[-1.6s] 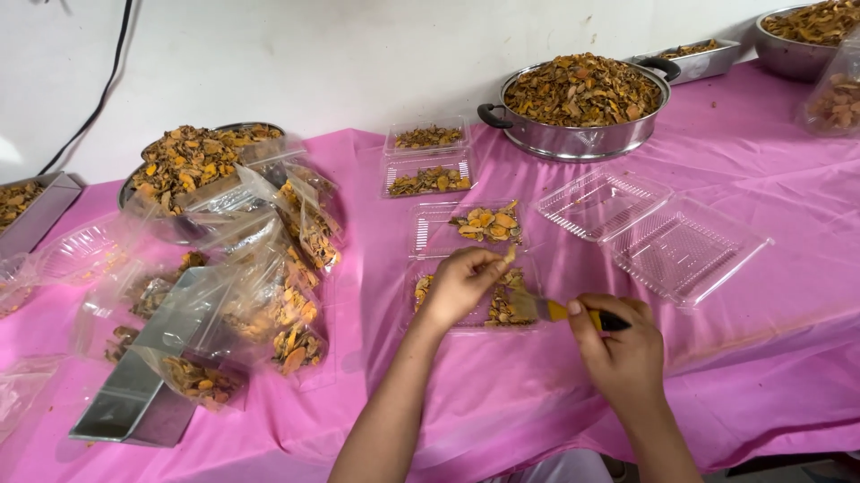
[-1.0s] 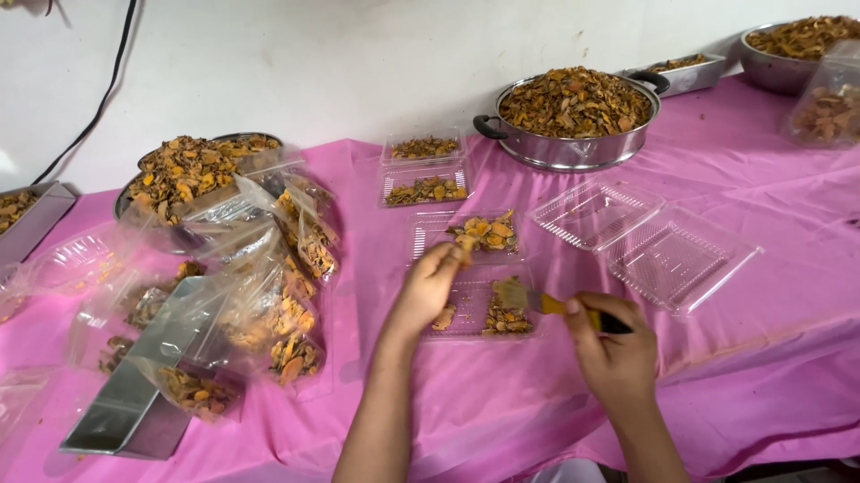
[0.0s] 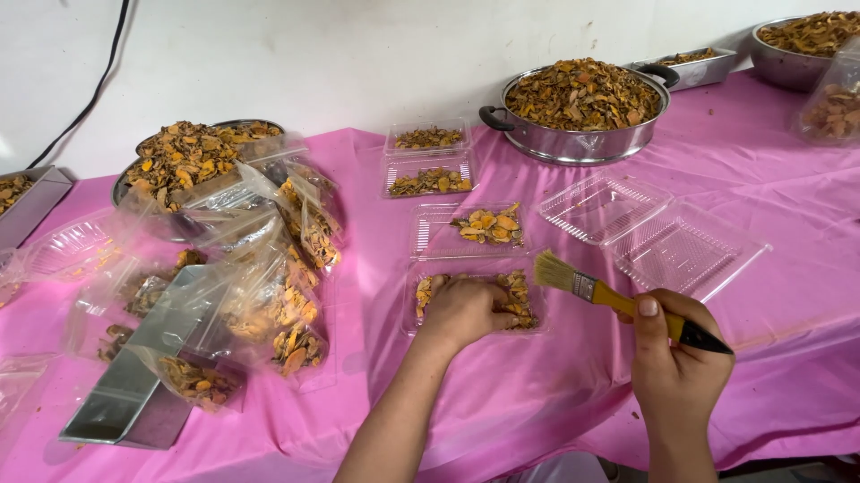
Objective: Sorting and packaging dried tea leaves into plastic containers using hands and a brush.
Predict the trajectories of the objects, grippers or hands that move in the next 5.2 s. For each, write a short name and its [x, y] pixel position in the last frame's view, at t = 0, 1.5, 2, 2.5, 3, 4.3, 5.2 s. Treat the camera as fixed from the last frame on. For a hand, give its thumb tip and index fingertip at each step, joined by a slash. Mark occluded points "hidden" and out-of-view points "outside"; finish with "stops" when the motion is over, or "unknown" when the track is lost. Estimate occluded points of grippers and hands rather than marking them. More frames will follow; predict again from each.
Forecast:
yellow-handled brush: [629, 306] [553, 304] [622, 302] [619, 303] [583, 314] [616, 310] [608, 311]
left hand: [513, 317]/[503, 316] [464, 244]/[460, 235] [512, 305]/[508, 302] [505, 311]/[507, 308] [495, 279]/[504, 279] [514, 310]/[514, 306] [508, 287]/[517, 261]
right hand: [645, 298]/[641, 300] [564, 303]/[563, 297] [638, 299]/[638, 295] [632, 300]/[632, 295] [590, 315]/[595, 307] [628, 306]/[625, 309] [618, 323]/[614, 315]

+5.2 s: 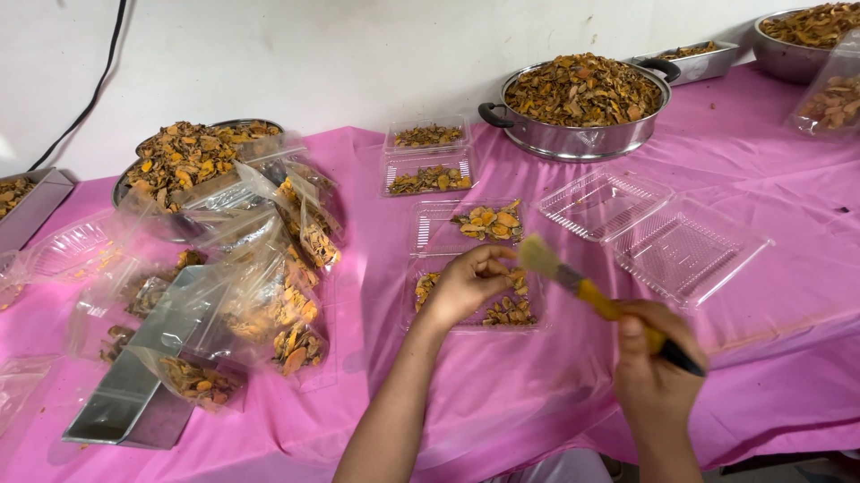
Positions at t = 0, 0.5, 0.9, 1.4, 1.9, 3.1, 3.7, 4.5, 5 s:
yellow-handled brush: [609, 307] [623, 307] [608, 305] [555, 306] [591, 306] [611, 315] [595, 300] [591, 312] [570, 316]
clear clamshell container with dried slices: [472, 262] [472, 262] [472, 262] [472, 262] [472, 262] [472, 262] [481, 257] [481, 279] [481, 279]
left hand: [508, 284]/[517, 257] [470, 283]/[477, 270] [500, 280]/[503, 288] [475, 248]/[478, 236] [474, 315]/[484, 287] [471, 304]/[473, 311] [501, 302]/[484, 298] [494, 277]/[495, 287] [495, 263]/[502, 254]
right hand: [619, 319]/[615, 311] [636, 311]/[631, 309] [619, 310]/[618, 304] [556, 308]/[557, 305] [603, 315]/[604, 305] [623, 314]/[622, 311] [609, 298]/[605, 296] [607, 318]/[602, 310] [585, 316]/[584, 310]

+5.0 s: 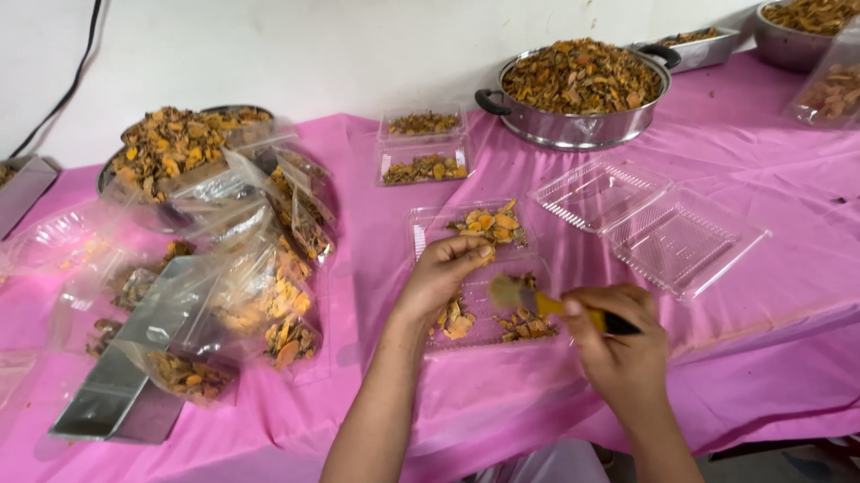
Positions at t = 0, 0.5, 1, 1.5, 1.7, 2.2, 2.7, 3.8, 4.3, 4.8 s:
yellow-handled brush: [564, 309] [599, 304] [552, 282] [566, 282] [575, 284] [609, 322] [569, 337] [564, 301] [563, 299] [595, 318]
left hand: [489, 255]/[495, 246] [415, 297]/[424, 314] [504, 345]/[506, 320] [511, 314]/[497, 324] [518, 338]/[513, 325] [508, 296]/[498, 313] [502, 283]/[506, 284] [429, 287]/[434, 295] [497, 320]/[497, 317] [504, 280]/[510, 274]
right hand: [579, 308]/[579, 302] [611, 309]/[610, 297] [563, 297]/[557, 282] [578, 299]/[574, 283] [592, 300]/[587, 285] [620, 348]/[613, 326] [580, 359]/[576, 339] [572, 322]/[568, 299] [582, 319]/[575, 300] [601, 349]/[602, 322]

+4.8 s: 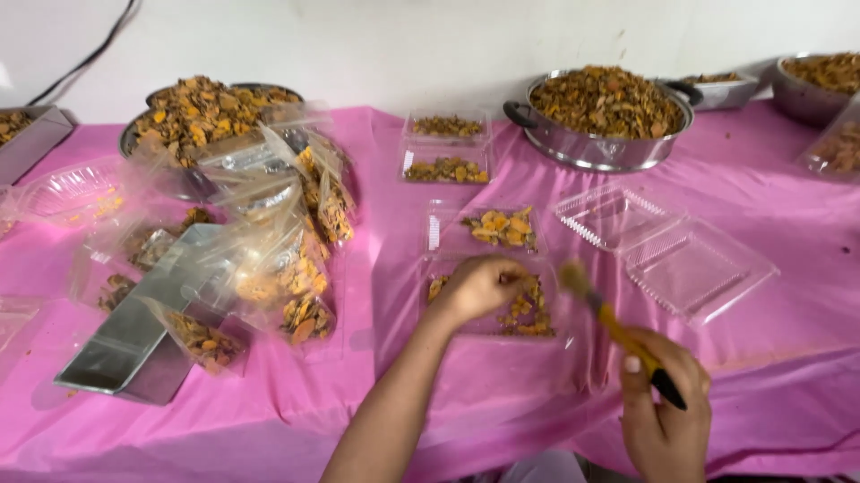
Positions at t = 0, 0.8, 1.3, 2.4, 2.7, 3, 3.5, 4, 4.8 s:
yellow-handled brush: [621, 334] [641, 350] [635, 349] [615, 335] [637, 340] [631, 345] [586, 339] [590, 322] [583, 326]
left hand: [527, 288]/[532, 282] [468, 288]/[462, 289] [513, 308]/[510, 316] [443, 275]/[441, 281] [518, 316]/[508, 292] [512, 308]/[509, 314] [503, 261]/[513, 263] [534, 339]/[540, 313] [516, 263]/[526, 262]
right hand: [625, 365]/[627, 339] [659, 372]/[652, 348] [653, 367]/[643, 346] [635, 354]/[627, 333] [655, 361]/[648, 339] [650, 362]/[641, 342] [600, 368]/[595, 342] [601, 353]/[598, 325] [597, 359]/[597, 329]

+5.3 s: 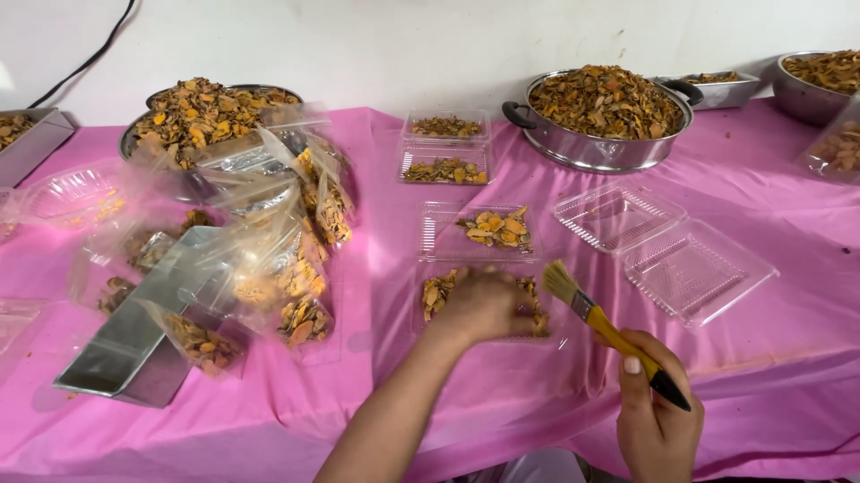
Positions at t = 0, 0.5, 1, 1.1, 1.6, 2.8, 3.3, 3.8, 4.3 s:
yellow-handled brush: [614, 337] [596, 337] [611, 343] [629, 342] [630, 345] [625, 340] [604, 329] [614, 326] [567, 308]
left hand: [532, 326]/[531, 309] [524, 289]/[522, 298] [477, 255]/[481, 258] [455, 275]/[453, 278] [529, 305]/[514, 313] [521, 325]/[512, 323] [518, 264]/[523, 253] [473, 278]/[463, 285] [520, 306]/[517, 298]
right hand: [631, 361]/[627, 336] [607, 363]/[604, 337] [626, 364]/[620, 343] [644, 361]/[642, 339] [647, 369]/[645, 344] [642, 363]/[641, 341] [607, 364]/[606, 334] [629, 349]/[626, 327] [575, 339]/[578, 312]

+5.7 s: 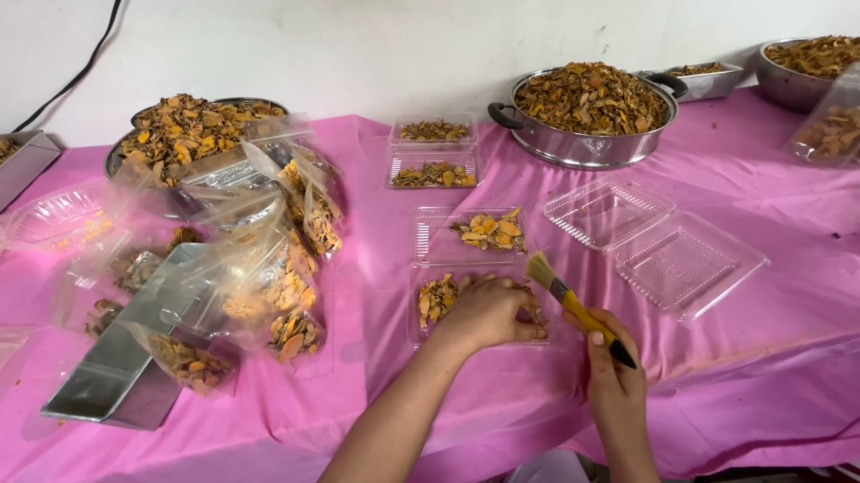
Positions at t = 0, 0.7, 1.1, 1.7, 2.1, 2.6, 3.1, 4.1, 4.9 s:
yellow-handled brush: [580, 311] [587, 309] [584, 310] [585, 312] [589, 325] [594, 321] [595, 316] [587, 331] [578, 306]
dried orange slice: hidden hidden hidden hidden [521, 284] [481, 257] hidden hidden hidden
left hand: [545, 338]/[534, 307] [541, 336]/[520, 311] [525, 312]/[508, 321] [529, 323]/[531, 308] [511, 277]/[516, 278] [471, 252]/[480, 264] [520, 327]/[512, 303] [471, 261]/[465, 275] [506, 288]/[508, 294]
right hand: [597, 334]/[593, 310] [604, 329]/[599, 309] [604, 330]/[598, 310] [607, 330]/[599, 310] [601, 352]/[596, 325] [608, 343]/[602, 320] [619, 335]/[611, 316] [599, 349]/[592, 326] [583, 338]/[583, 308]

